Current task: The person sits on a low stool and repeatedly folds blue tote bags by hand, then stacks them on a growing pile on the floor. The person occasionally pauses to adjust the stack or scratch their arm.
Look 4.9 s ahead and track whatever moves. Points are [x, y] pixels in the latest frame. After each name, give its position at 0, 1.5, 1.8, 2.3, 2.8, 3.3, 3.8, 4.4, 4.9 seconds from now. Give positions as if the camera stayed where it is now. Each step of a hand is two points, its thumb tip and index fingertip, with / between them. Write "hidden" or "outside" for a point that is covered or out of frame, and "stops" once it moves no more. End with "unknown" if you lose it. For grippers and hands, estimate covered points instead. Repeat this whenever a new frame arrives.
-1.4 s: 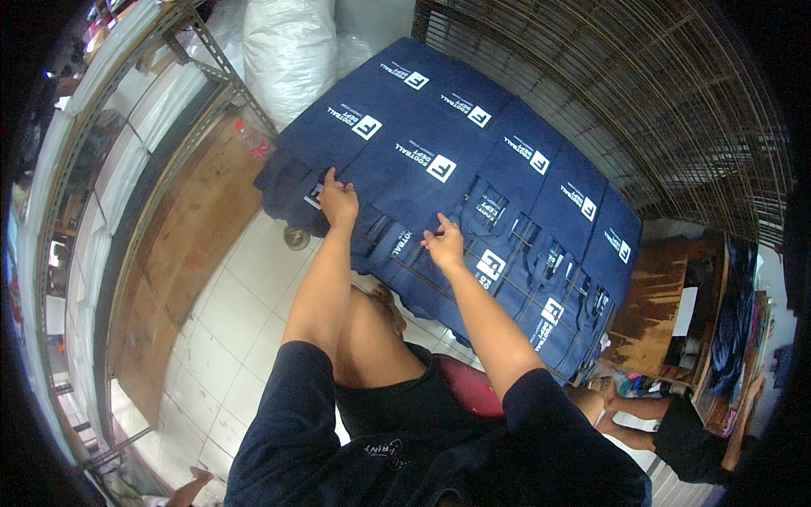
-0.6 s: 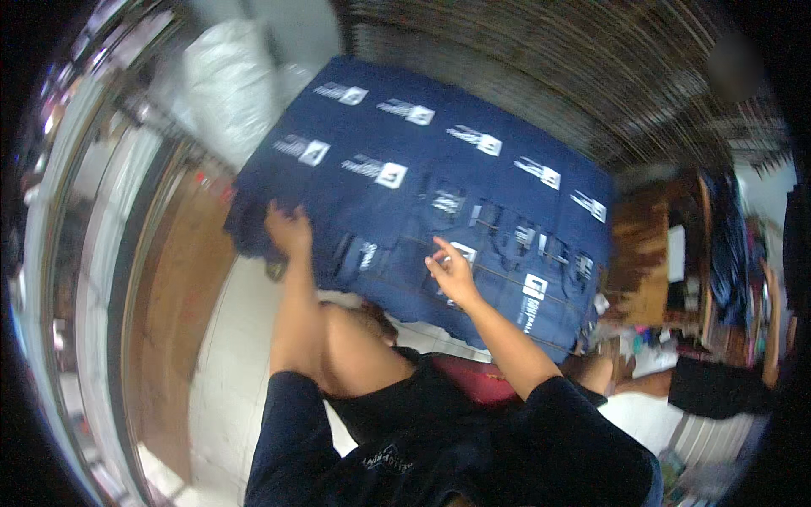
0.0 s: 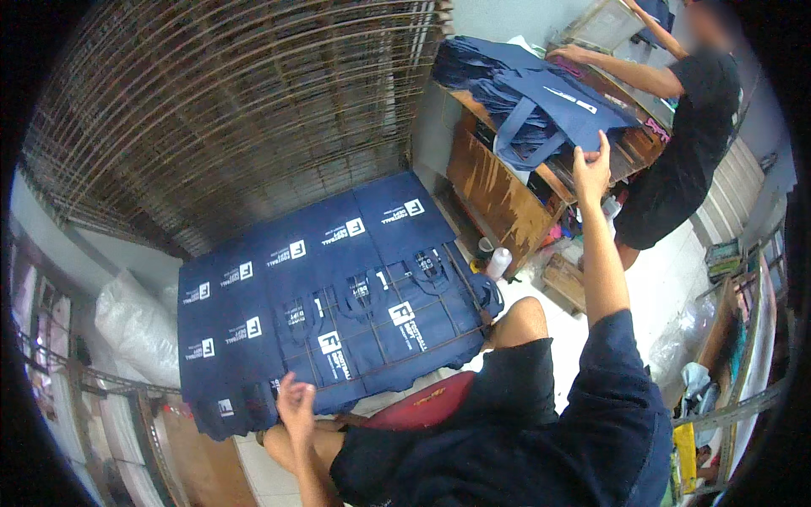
navy tote bag with white logo: [565, 112] [305, 285] [299, 298] [306, 322] stops
left hand: [311, 388]/[294, 375] [262, 318]/[236, 295] [281, 349]/[259, 338] [287, 361]/[274, 355] [285, 366]/[275, 360] [284, 367]/[274, 361] [284, 370]/[274, 363] [301, 364]/[284, 353] [448, 408]/[435, 406]
right hand: [579, 148]/[596, 140] [367, 262]/[354, 226] [359, 318]/[360, 290] [357, 333]/[358, 311] [356, 335]/[357, 313] [354, 339]/[356, 316] [353, 340]/[354, 319] [424, 341]/[422, 329] [445, 353]/[440, 344]

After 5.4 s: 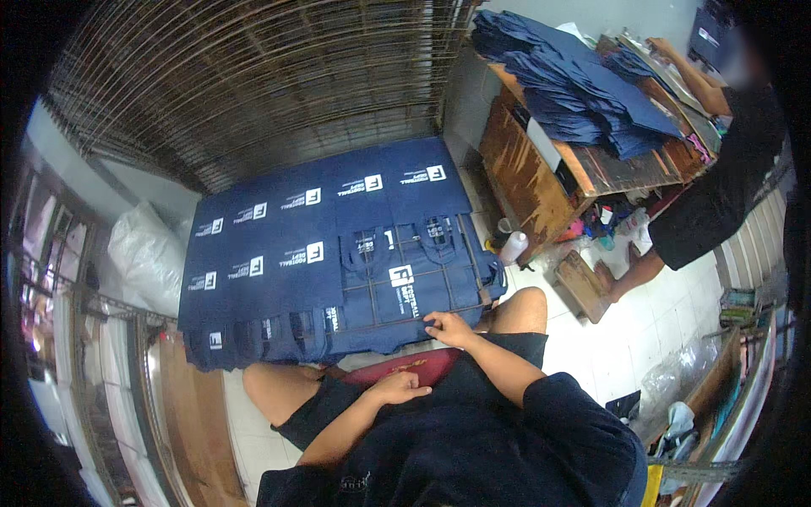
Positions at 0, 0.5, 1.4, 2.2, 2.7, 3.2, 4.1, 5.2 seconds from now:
navy tote bag with white logo: hidden hidden hidden [604, 83] [594, 80] [607, 110] [391, 267] [373, 258]
left hand: [430, 391]/[412, 392] [429, 386]/[412, 388] [427, 386]/[411, 387] [423, 380]/[408, 384] [426, 377]/[411, 385] [447, 359]/[444, 362] [356, 311]/[359, 270] [342, 293]/[337, 283]
right hand: [426, 330]/[426, 318] [426, 331]/[426, 320] [595, 160]/[599, 159] [596, 93]/[593, 83] [623, 93]/[621, 92] [674, 119]/[668, 108] [476, 278]/[466, 240] [423, 277]/[419, 256]

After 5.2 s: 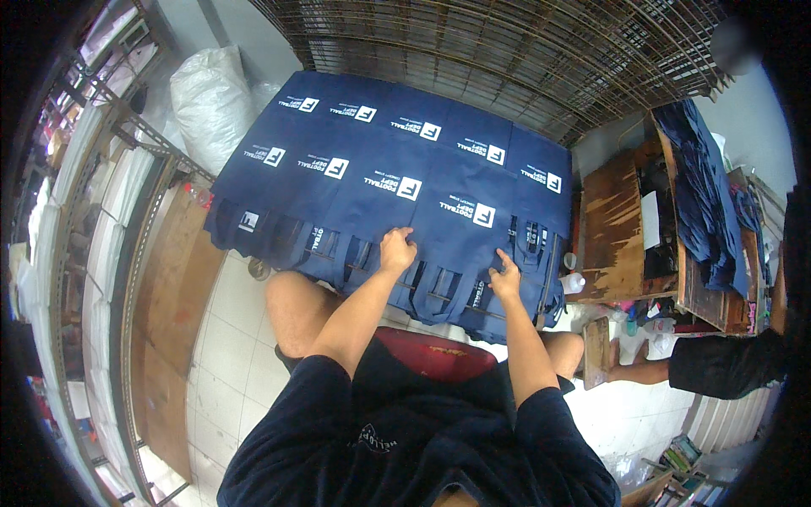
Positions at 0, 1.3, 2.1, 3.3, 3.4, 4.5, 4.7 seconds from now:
navy tote bag with white logo: hidden hidden hidden [737, 232] [736, 229] [739, 190] [738, 253]
left hand: [411, 243]/[410, 229] [373, 246]/[372, 228] [349, 262]/[342, 258] [445, 357]/[440, 355] [446, 355]/[440, 354] [451, 354]/[441, 355] [525, 331]/[523, 332]
right hand: [493, 269]/[499, 249] [535, 295]/[543, 288] [546, 302]/[551, 297] [735, 253]/[745, 246] [733, 250]/[742, 241] [764, 202]/[764, 203] [776, 281]/[777, 281]

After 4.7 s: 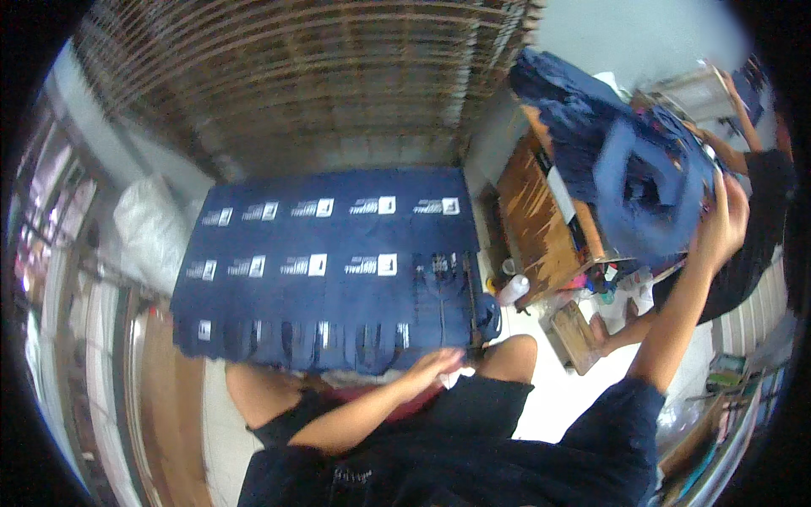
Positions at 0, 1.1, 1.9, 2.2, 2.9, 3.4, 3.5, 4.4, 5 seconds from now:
navy tote bag with white logo: [659, 177] [459, 268] [455, 277] stops
navy tote bag with white logo: hidden hidden hidden hidden hidden [697, 146] [683, 149] [667, 144] [500, 233]
left hand: [456, 354]/[463, 355] [433, 311]/[435, 315] [427, 318]/[427, 326] [427, 318]/[428, 325] [431, 334]/[425, 333] [407, 394]/[405, 396] [405, 394]/[403, 396] [478, 371]/[474, 351] [506, 205]/[502, 183]
right hand: [719, 177]/[722, 176] [501, 309]/[507, 283] [495, 306]/[499, 290] [493, 305]/[499, 290] [498, 298]/[505, 287] [667, 186]/[677, 178] [675, 178]/[691, 168] [698, 142]/[702, 133] [504, 161]/[505, 117]

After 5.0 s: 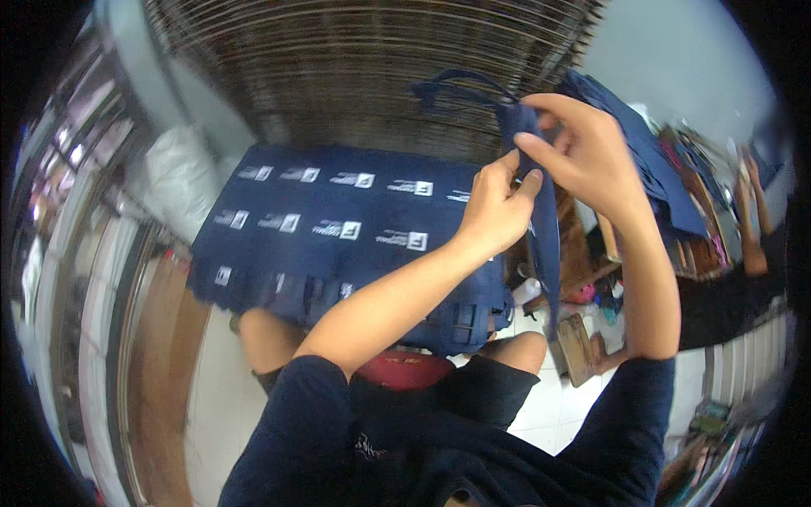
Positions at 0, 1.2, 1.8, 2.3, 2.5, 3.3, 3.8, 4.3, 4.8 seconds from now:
navy tote bag with white logo: [535, 190] [230, 279] [235, 279] [242, 278] [240, 279] [236, 276] [232, 276] [227, 269] [227, 269]
left hand: [537, 178]/[533, 163] [193, 288]/[183, 281] [195, 292]/[182, 293] [189, 261]/[188, 272] [185, 262]/[184, 265] [194, 280]/[173, 282] [238, 332]/[221, 336] [223, 314]/[209, 308] [310, 309]/[302, 294]
right hand: [542, 139]/[544, 110] [261, 288]/[270, 276] [269, 291]/[277, 280] [275, 292]/[279, 280] [274, 291]/[278, 278] [270, 290]/[277, 275] [269, 287]/[279, 271] [440, 224]/[445, 216] [665, 204]/[668, 192]

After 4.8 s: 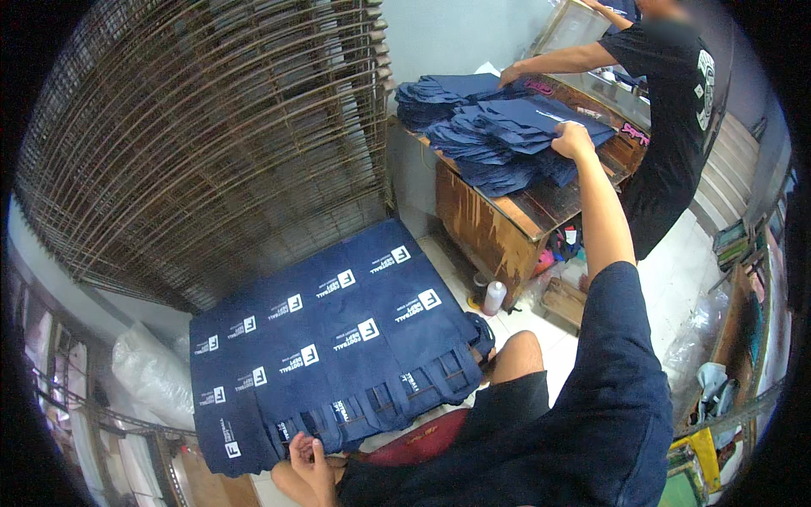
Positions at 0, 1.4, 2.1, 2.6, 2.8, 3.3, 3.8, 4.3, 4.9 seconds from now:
navy tote bag with white logo: [555, 123] [544, 257] [329, 395] [284, 418] stops
left hand: [316, 443]/[302, 435] [433, 339]/[427, 327] [246, 402]/[232, 384] [257, 449]/[248, 447] [268, 458]/[255, 458] [263, 457]/[252, 459] [265, 459]/[253, 460] [261, 458]/[250, 461] [328, 439]/[309, 429]
right hand: [561, 140]/[556, 127] [621, 139]/[616, 119] [441, 373]/[432, 358] [347, 368]/[342, 344] [345, 375]/[339, 354] [349, 378]/[343, 360] [350, 377]/[345, 360] [356, 376]/[354, 359] [433, 365]/[431, 350]

